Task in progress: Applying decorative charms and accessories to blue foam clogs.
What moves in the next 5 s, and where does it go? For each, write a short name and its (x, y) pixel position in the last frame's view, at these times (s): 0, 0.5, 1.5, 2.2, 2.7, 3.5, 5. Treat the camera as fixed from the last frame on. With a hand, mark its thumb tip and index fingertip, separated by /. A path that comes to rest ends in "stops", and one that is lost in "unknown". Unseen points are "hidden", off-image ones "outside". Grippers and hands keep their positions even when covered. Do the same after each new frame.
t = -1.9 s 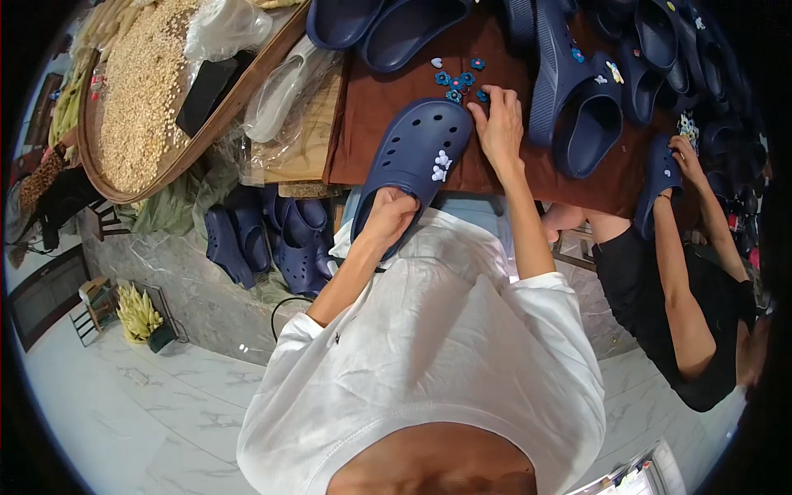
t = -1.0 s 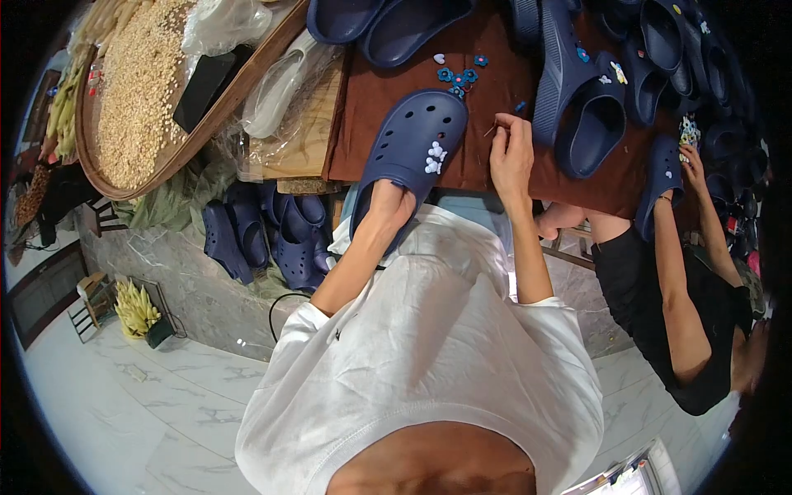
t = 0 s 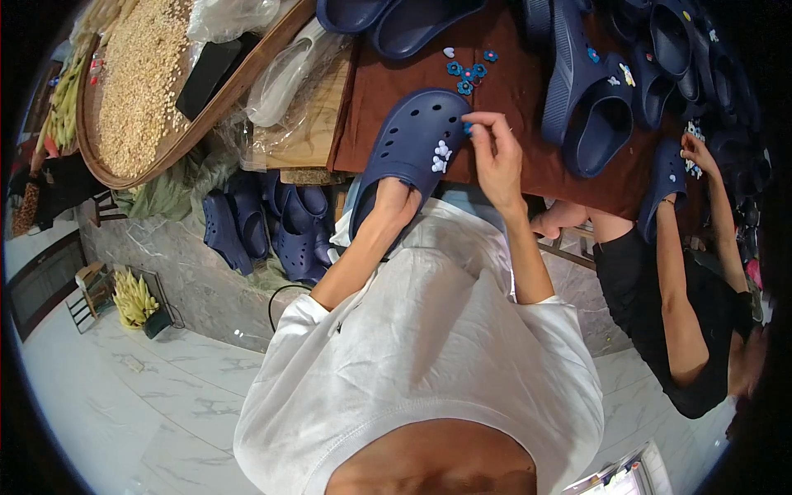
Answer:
blue flower charm: (468, 127) (454, 141) (454, 145) (455, 145) (448, 144) stops
blue flower charm: (464, 87) (464, 87) (464, 87) (464, 87) (464, 87) (473, 86) (480, 110)
left hand: (408, 145)/(417, 133) (411, 145)/(425, 135) (417, 151)/(432, 140) (413, 152)/(428, 143) (405, 152)/(421, 142) (401, 150)/(414, 139) (403, 142)/(419, 132)
right hand: (476, 127)/(469, 121) (460, 136)/(459, 129) (454, 147)/(478, 114) (456, 147)/(473, 107) (452, 145)/(464, 106) (474, 93)/(480, 87) (479, 108)/(484, 106)

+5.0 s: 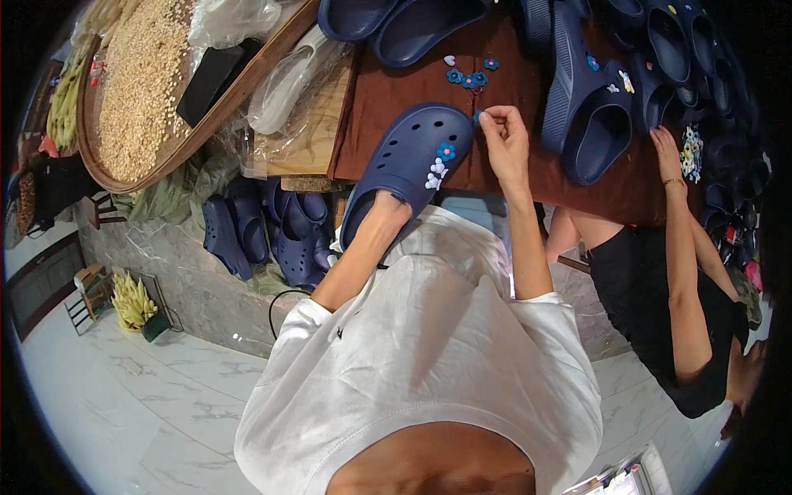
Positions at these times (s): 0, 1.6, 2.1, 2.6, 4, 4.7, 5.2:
navy blue foam clog: (406, 170) (408, 170) (409, 171) (403, 170) (396, 179) stops
blue flower charm: (478, 118) hidden hidden (485, 108) (459, 148) (455, 161) (457, 159)
small red charm: (478, 90) hidden hidden (456, 144) hidden hidden hidden
right hand: (477, 116)/(482, 114) (460, 142)/(472, 113) (461, 148)/(473, 117) (460, 146)/(465, 113) (459, 154)/(461, 142) (455, 159)/(458, 129) (462, 160)/(456, 126)

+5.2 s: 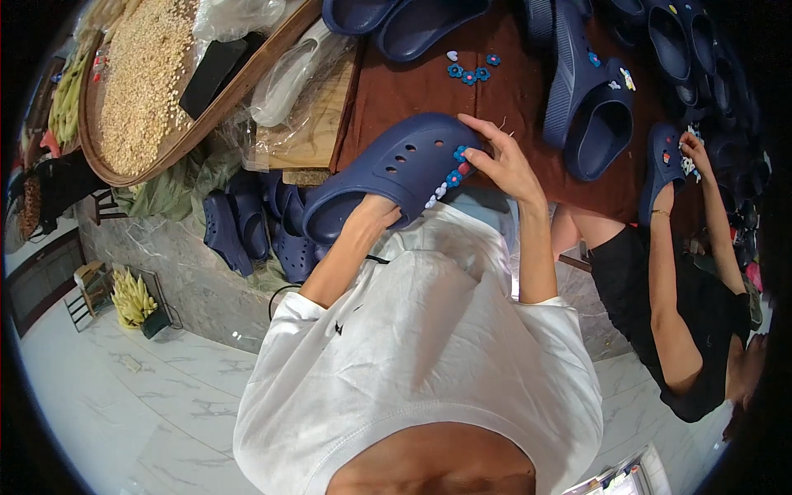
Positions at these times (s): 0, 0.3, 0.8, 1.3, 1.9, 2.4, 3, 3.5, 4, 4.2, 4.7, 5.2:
navy blue foam clog: (396, 173) (394, 175) (394, 179) (400, 158) (403, 152) (404, 153) (399, 160) (393, 168) (393, 171) (395, 170) (392, 168) (403, 167)
blue flower charm: hidden hidden hidden (456, 172) (460, 165) (464, 165) (463, 178) (460, 188) stops
blue flower charm: (460, 153) (461, 156) (459, 158) (466, 146) (473, 141) (476, 141) hidden hidden hidden hidden hidden (475, 166)
small red charm: hidden hidden hidden (469, 164) (474, 160) (478, 160) (474, 173) (472, 182) stops
blue flower charm: (481, 73) (481, 73) (481, 73) (481, 73) (481, 73) (486, 78) (460, 136) (459, 151) (456, 159) (456, 156) stops
right hand: (466, 154)/(460, 120) (466, 160)/(460, 123) (463, 160)/(460, 126) (471, 145)/(473, 123) (487, 98)/(489, 86) (489, 84)/(490, 73) (465, 141)/(463, 130) (461, 153)/(466, 117) (456, 160)/(456, 121) (459, 157)/(458, 117) (458, 155)/(453, 120) (472, 76)/(472, 66)

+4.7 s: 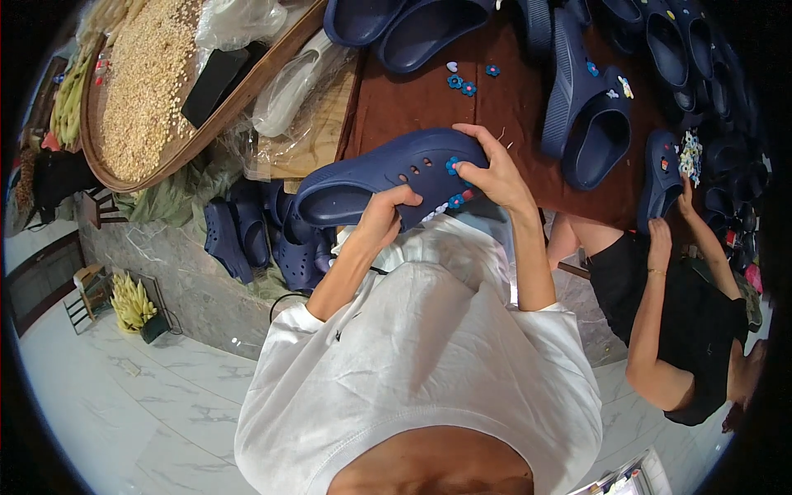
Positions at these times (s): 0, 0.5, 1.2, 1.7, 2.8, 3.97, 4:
blue flower charm: (455, 200) (458, 200) (463, 196) (463, 203) (457, 218) stops
blue flower charm: hidden (474, 176) (478, 172) hidden hidden (476, 192) (476, 193)
pale heart charm: (452, 67) (452, 67) (463, 91) (436, 160) (444, 184) (437, 166) (437, 167)
left hand: (415, 199)/(428, 174) (414, 176)/(428, 163) (413, 162)/(424, 161) (417, 166)/(428, 164) (440, 195)/(436, 175) (410, 174)/(417, 171) (410, 174)/(417, 171)
right hand: (457, 166)/(452, 131) (471, 86)/(471, 77) (462, 97)/(465, 91) (435, 172)/(445, 155) (452, 186)/(458, 151) (472, 106)/(474, 96) (473, 100)/(475, 90)

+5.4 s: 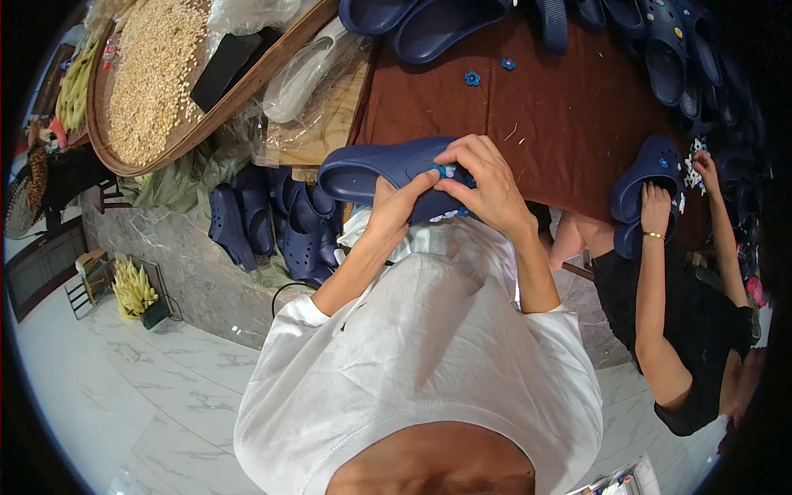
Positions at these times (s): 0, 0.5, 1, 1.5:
right hand: (443, 186)/(443, 162) (446, 191)/(438, 172) (452, 186)/(447, 167) (470, 149)/(464, 135)

